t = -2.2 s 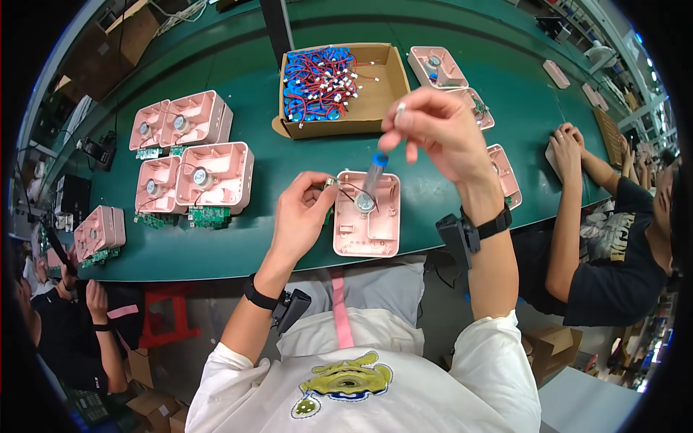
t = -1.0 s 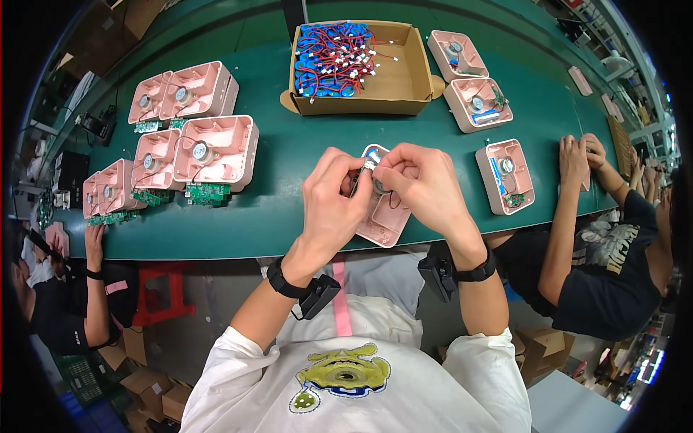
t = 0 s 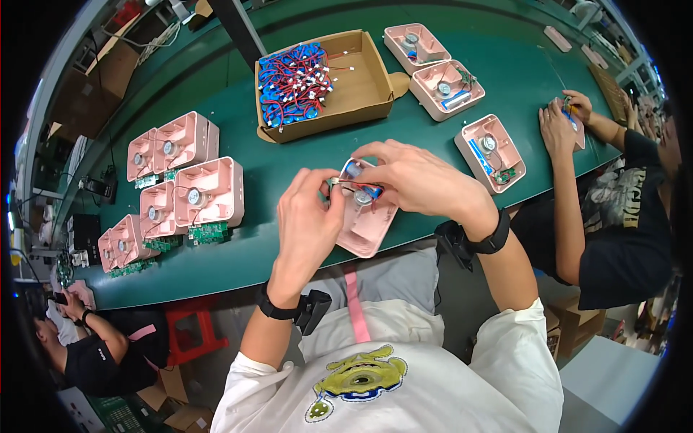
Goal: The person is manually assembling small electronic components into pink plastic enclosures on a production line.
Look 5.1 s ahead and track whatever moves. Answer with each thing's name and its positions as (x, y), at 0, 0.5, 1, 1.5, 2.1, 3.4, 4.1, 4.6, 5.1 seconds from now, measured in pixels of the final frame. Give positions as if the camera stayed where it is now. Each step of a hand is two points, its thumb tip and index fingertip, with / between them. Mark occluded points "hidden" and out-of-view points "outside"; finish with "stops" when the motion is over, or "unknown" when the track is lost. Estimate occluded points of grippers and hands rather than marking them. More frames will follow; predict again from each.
pink plastic enclosure with speaker: (366, 213) (343, 204) (335, 214) (337, 210) (350, 203) (361, 193) (372, 192) (377, 189) (382, 190)
blue battery with wire lead: (371, 192) (358, 164) (329, 172) (326, 176) (350, 169) (357, 170) (371, 167) stops
green circuit board: (330, 187) (317, 184) (307, 185) (318, 187) (336, 173) (346, 202) (346, 206) (348, 208) (354, 210)
left hand: (336, 188)/(337, 177) (322, 187)/(324, 175) (308, 181)/(309, 173) (311, 180)/(310, 173) (330, 181)/(322, 173) (339, 185)/(333, 169) (348, 186)/(347, 165) (348, 185)/(346, 179) (348, 186)/(356, 175)
right hand: (382, 197)/(358, 179) (350, 183)/(365, 165) (329, 184)/(345, 169) (336, 184)/(340, 169) (359, 180)/(362, 163) (369, 169)/(365, 162) (394, 163)/(393, 152) (397, 167)/(394, 155) (393, 167)/(391, 158)

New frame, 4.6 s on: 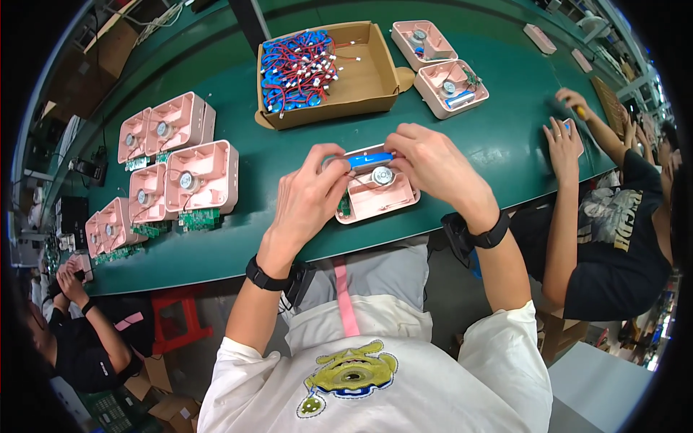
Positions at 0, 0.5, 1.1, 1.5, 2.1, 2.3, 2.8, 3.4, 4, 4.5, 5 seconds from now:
pink plastic enclosure with speaker: (375, 184) (380, 185) (467, 164) (496, 164) stops
pink plastic enclosure with speaker: (201, 178) (201, 178) (201, 178) (201, 178) (290, 188) (346, 198) (354, 202) stops
blue battery with wire lead: (369, 159) (369, 161) (455, 170) (486, 164) stops
green circuit board: (343, 201) (349, 204) (447, 193) (505, 188) stops
green circuit board: (199, 219) (199, 219) (199, 219) (199, 219) (267, 208) (313, 197) (324, 175) (323, 171) (323, 171) (323, 170) (330, 179)
left hand: (345, 178)/(343, 172) (344, 179)/(353, 169) (381, 230)/(396, 196) (185, 233)/(181, 230) (271, 209)/(267, 206) (319, 201)/(314, 196) (329, 182)/(322, 182) (327, 177)/(322, 176) (328, 177)/(322, 176) (327, 178)/(324, 172) (334, 185)/(333, 172)
right hand: (395, 163)/(393, 150) (391, 163)/(390, 153) (447, 188)/(477, 153) (309, 205)/(294, 150) (316, 228)/(315, 180) (360, 240)/(379, 195) (358, 147)/(361, 135) (389, 148)/(377, 146) (399, 150)/(394, 145) (389, 157)/(387, 157) (349, 179)/(351, 177)

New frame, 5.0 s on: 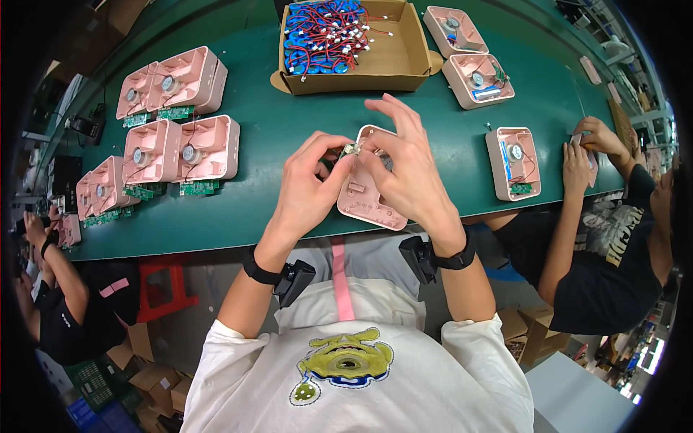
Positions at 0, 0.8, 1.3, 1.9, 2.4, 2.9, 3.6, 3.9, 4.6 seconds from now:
green circuit board: (349, 152) (350, 156) (348, 152) (344, 154) (340, 173) (338, 181) (351, 203) (356, 209) (353, 208)
left hand: (350, 159)/(350, 145) (350, 162)/(352, 148) (352, 157)/(353, 141) (345, 156)/(344, 147) (344, 153)/(343, 143) (341, 158)/(340, 149) (341, 209)/(345, 180) (343, 211)/(348, 184) (352, 188)/(346, 178)
right hand: (367, 155)/(370, 153) (367, 156)/(367, 159) (388, 159)/(390, 145) (393, 184)/(408, 178) (388, 162)/(383, 153) (390, 159)/(388, 151) (396, 194)/(404, 163) (394, 197)/(404, 168) (393, 197)/(404, 173)

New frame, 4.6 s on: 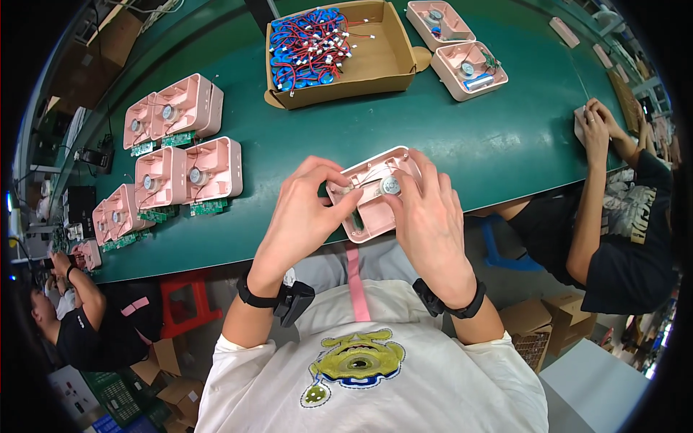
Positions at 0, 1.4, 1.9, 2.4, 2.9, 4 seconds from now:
pink plastic enclosure with speaker: (376, 194) (386, 194) (392, 188) (438, 151) (513, 141) (513, 141)
green circuit board: (353, 214) (366, 212) (369, 214) (440, 184) (524, 168) (524, 168)
left hand: (353, 194)/(347, 185) (360, 190)/(357, 184) (359, 188)/(355, 183) (398, 209)/(404, 192) (193, 205)/(183, 195) (269, 202)/(252, 187)
right hand: (395, 199)/(403, 174) (400, 185)/(387, 175) (393, 216)/(399, 180) (434, 195)/(459, 156) (428, 161)/(441, 124) (385, 180)/(409, 154)

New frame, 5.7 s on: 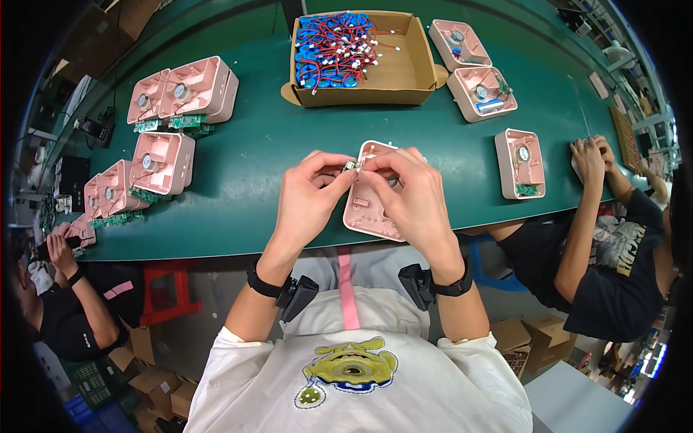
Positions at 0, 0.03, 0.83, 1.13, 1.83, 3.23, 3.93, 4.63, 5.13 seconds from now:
pink plastic enclosure with speaker: (377, 195) (377, 195) (377, 195) (377, 195) (377, 195) (377, 195) (377, 195) (404, 191) (405, 196)
blue battery with wire lead: hidden hidden hidden hidden hidden (389, 77) (401, 135) (429, 159) (416, 155)
green circuit board: (349, 168) (349, 169) (354, 173) (355, 176) (360, 179) (358, 168) (360, 176) (385, 166) (373, 183)
left hand: (354, 172)/(352, 163) (354, 173)/(352, 163) (356, 178)/(353, 164) (356, 181)/(353, 167) (361, 186)/(357, 170) (365, 176)/(360, 165) (370, 172)/(364, 165) (382, 171)/(382, 162) (380, 177)/(375, 169)
right hand: (368, 174)/(372, 163) (369, 173)/(373, 163) (373, 172)/(377, 172) (370, 171)/(375, 173) (373, 169)/(375, 171) (424, 34)/(411, 24) (423, 118)/(416, 115) (433, 143)/(433, 141) (403, 178)/(407, 174)

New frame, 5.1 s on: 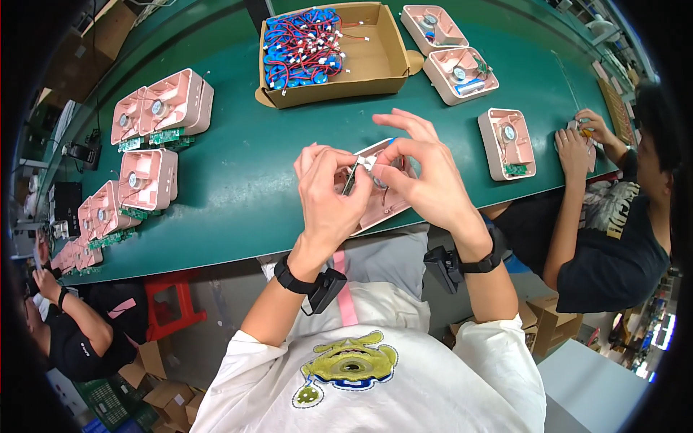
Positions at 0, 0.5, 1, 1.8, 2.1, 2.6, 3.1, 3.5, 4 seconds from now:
blue battery with wire lead: (394, 144) hidden hidden (410, 158) (376, 156) (366, 169) (385, 166) (375, 166) (376, 172)
green circuit board: (352, 178) (352, 181) (355, 179) (345, 181) (347, 177) (353, 186) (354, 208) (351, 207) (358, 211)
left hand: (361, 170)/(354, 162) (360, 171)/(357, 166) (361, 168)/(361, 161) (353, 174)/(351, 161) (358, 170)/(353, 163) (363, 177)/(353, 172) (349, 171)/(345, 170) (347, 191)/(344, 178) (352, 187)/(347, 182)
right hand: (383, 169)/(387, 165) (374, 169)/(378, 168) (375, 163)/(378, 161) (407, 170)/(411, 147) (389, 169)/(377, 143) (388, 177)/(373, 162) (411, 167)/(404, 157) (402, 165)/(395, 154) (401, 166)/(395, 154)

